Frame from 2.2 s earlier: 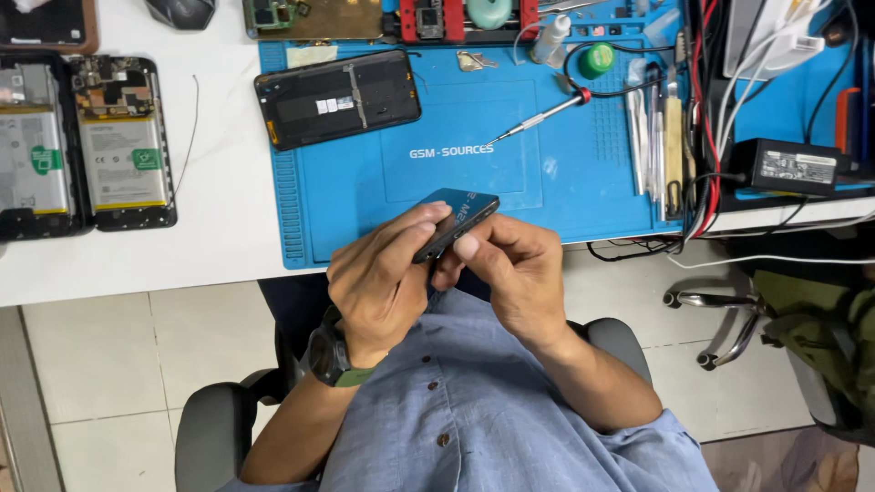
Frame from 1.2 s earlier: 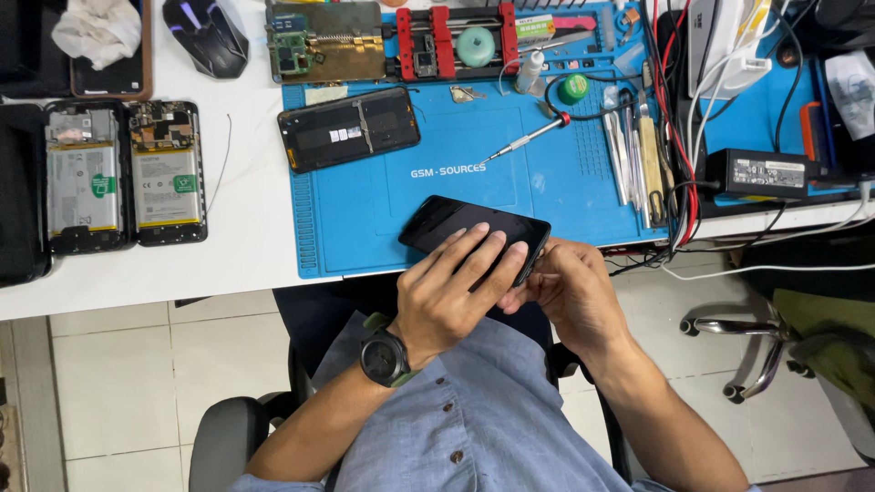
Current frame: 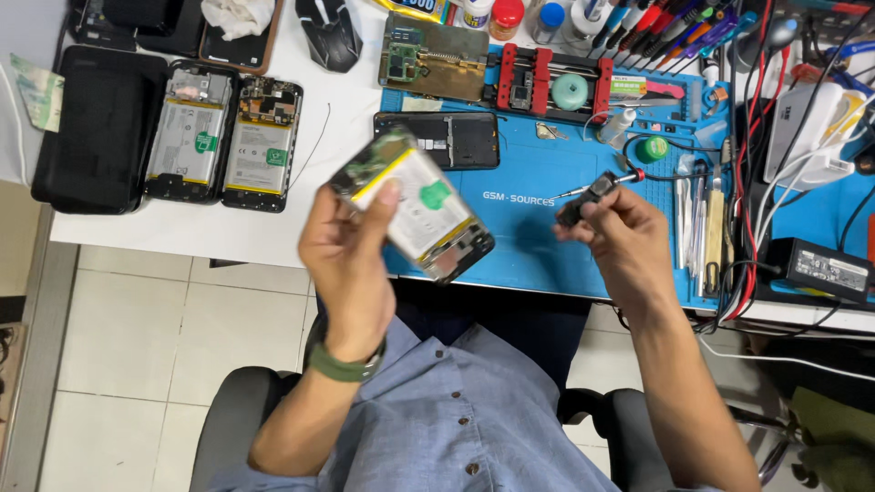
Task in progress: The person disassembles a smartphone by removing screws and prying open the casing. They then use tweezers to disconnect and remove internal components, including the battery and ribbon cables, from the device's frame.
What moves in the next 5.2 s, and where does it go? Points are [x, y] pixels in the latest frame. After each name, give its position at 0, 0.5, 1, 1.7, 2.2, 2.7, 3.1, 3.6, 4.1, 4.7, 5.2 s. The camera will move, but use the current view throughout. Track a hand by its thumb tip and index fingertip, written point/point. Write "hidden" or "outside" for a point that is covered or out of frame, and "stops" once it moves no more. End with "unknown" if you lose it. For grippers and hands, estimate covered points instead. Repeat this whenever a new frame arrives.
opened smartphone with white battery and copper shield: [413, 208] [327, 291] [331, 283] [345, 283] [351, 286] [361, 290] [377, 290] [418, 296] [453, 253] [469, 240] [467, 241]
small black plastic phone speaker cover: [585, 201] [496, 128] [473, 148] [482, 145] [476, 148] [468, 132] [478, 139] [475, 144] [459, 142] stops
silver precision screwdriver with red cap: [606, 184] [606, 184] [606, 184] [606, 184] [606, 184] [606, 184] [606, 184] [606, 184] [599, 188] [591, 193] [609, 203]
left hand: [393, 192]/[373, 173] [284, 283]/[276, 274] [295, 273]/[284, 263] [314, 276]/[303, 264] [320, 278]/[310, 272] [335, 280]/[323, 273] [352, 273]/[337, 263] [422, 268]/[419, 247] [493, 240]/[500, 207] [515, 242]/[511, 218] [530, 336]/[541, 290]
right hand: [584, 207]/[593, 217] [493, 131]/[495, 127] [482, 158]/[488, 153] [489, 160]/[500, 157] [484, 164]/[495, 162] [474, 145]/[487, 144] [484, 146]/[495, 145] [482, 138]/[483, 139] [572, 171]/[572, 166] [609, 198]/[599, 181] [618, 216]/[606, 188]

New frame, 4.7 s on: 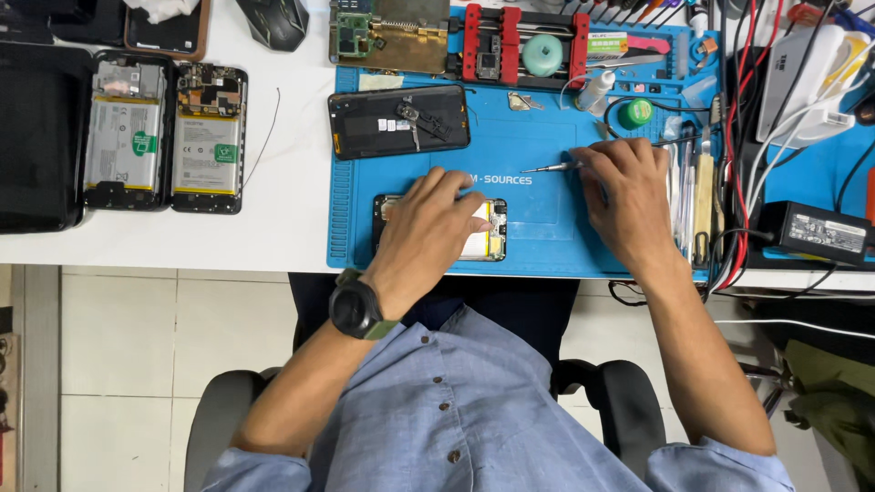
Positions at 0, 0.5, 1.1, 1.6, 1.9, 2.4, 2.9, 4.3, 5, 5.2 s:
silver precision screwdriver with red cap: [567, 167] [585, 179] [595, 230] [537, 263] [534, 263] [515, 284] [506, 223] [434, 277] [429, 283] [432, 287]
left hand: [487, 227]/[481, 201] [509, 324]/[516, 277] [497, 322]/[513, 283] [497, 319]/[505, 291] [497, 320]/[501, 295] [499, 319]/[501, 287] [494, 326]/[489, 310] [454, 337]/[465, 323] [462, 333]/[472, 295] [455, 334]/[470, 295]
right hand: [586, 171]/[575, 154] [594, 192]/[580, 163] [564, 217]/[552, 208] [506, 243]/[504, 234] [504, 244]/[503, 235] [494, 253]/[494, 239] [473, 219]/[468, 207] [428, 260]/[406, 242] [417, 277]/[403, 242] [424, 266]/[405, 240]

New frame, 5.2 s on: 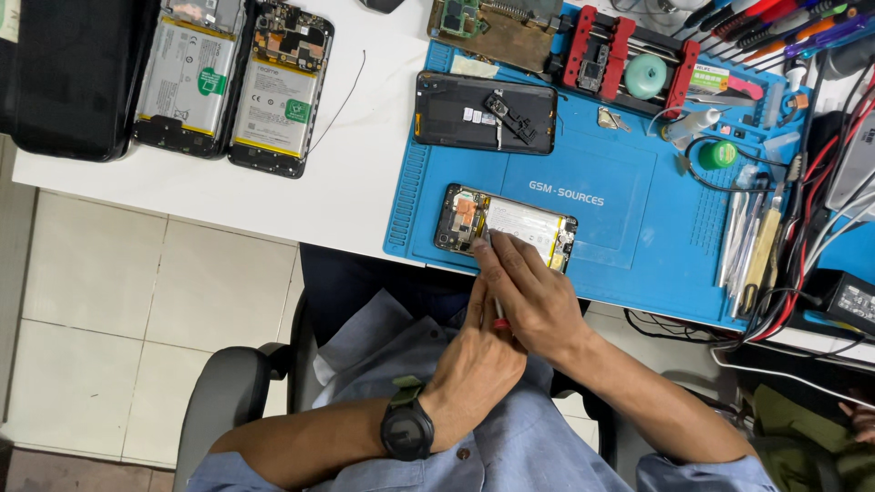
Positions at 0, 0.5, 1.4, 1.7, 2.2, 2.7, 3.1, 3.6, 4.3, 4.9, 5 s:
silver precision screwdriver with red cap: [495, 292] [556, 200] [512, 187] [685, 184] [607, 287] [621, 282] [639, 242] [636, 225] [676, 271] [709, 276] [709, 276]
left hand: [496, 340]/[518, 304] [519, 330]/[513, 311] [519, 327]/[511, 312] [519, 276]/[507, 223] [518, 251]/[510, 212] [557, 253]/[617, 211] [558, 252]/[619, 200] [561, 259]/[622, 202] [553, 312]/[582, 283] [376, 416]/[375, 391] [373, 400]/[375, 381]
right hand: [492, 270]/[480, 241] [521, 187]/[519, 182] [501, 185]/[496, 180] [689, 173]/[651, 170] [587, 270]/[589, 259] [596, 264]/[593, 250] [614, 231]/[598, 227] [618, 218]/[602, 222] [661, 255]/[679, 260] [529, 443]/[533, 439] [517, 444]/[530, 440]

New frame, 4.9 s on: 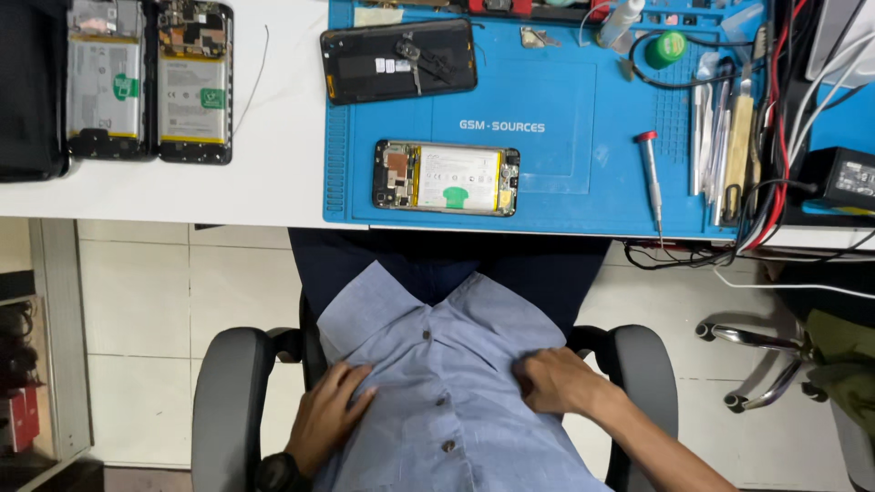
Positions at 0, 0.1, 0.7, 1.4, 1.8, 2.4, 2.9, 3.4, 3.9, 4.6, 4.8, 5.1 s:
curved metal tweezers: [703, 141] [703, 141] [703, 141] [708, 152] [705, 158] [550, 200] [550, 198] [556, 187] [550, 200] [555, 187] [550, 197] [540, 199]
left hand: [373, 390]/[371, 367] [369, 376]/[370, 358] [421, 313]/[418, 300] [496, 202]/[491, 173] [496, 202]/[486, 181] [500, 199]/[491, 176] stops
right hand: [531, 398]/[536, 394] [519, 400]/[533, 395] [684, 169]/[680, 170] [706, 129]/[719, 119] [711, 137]/[719, 135] [530, 194]/[538, 186] [534, 179]/[532, 191] [541, 171]/[543, 178] [534, 181]/[532, 192] [541, 164]/[537, 185] [540, 177]/[540, 183] [528, 179]/[527, 185]

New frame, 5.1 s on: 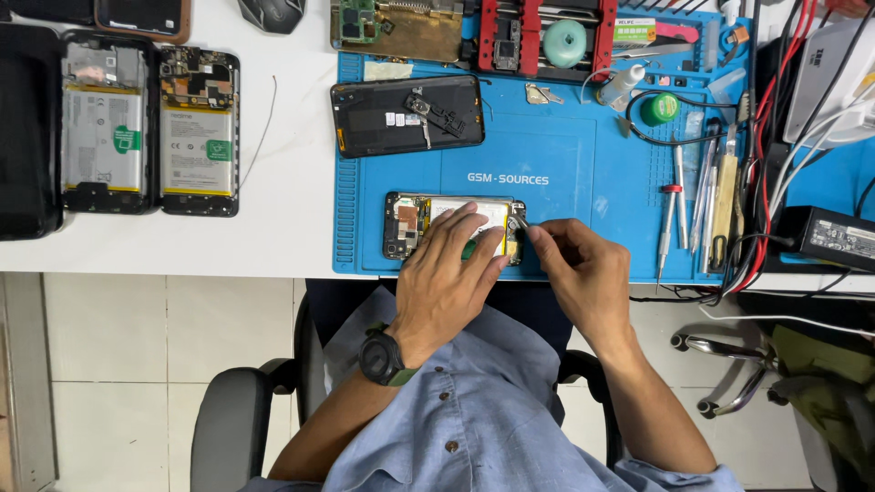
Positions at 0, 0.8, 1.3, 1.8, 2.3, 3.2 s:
curved metal tweezers: [545, 246] [613, 236] stops
black computer mouse: [272, 11] [272, 11] outside outside outside outside
left hand: [512, 255]/[503, 228] [473, 326]/[476, 274] [464, 325]/[456, 286] [461, 323]/[458, 280] [422, 313]/[424, 271] [406, 312]/[413, 280]
right hand: [536, 229]/[534, 234] [312, 72]/[311, 19] outside outside outside outside

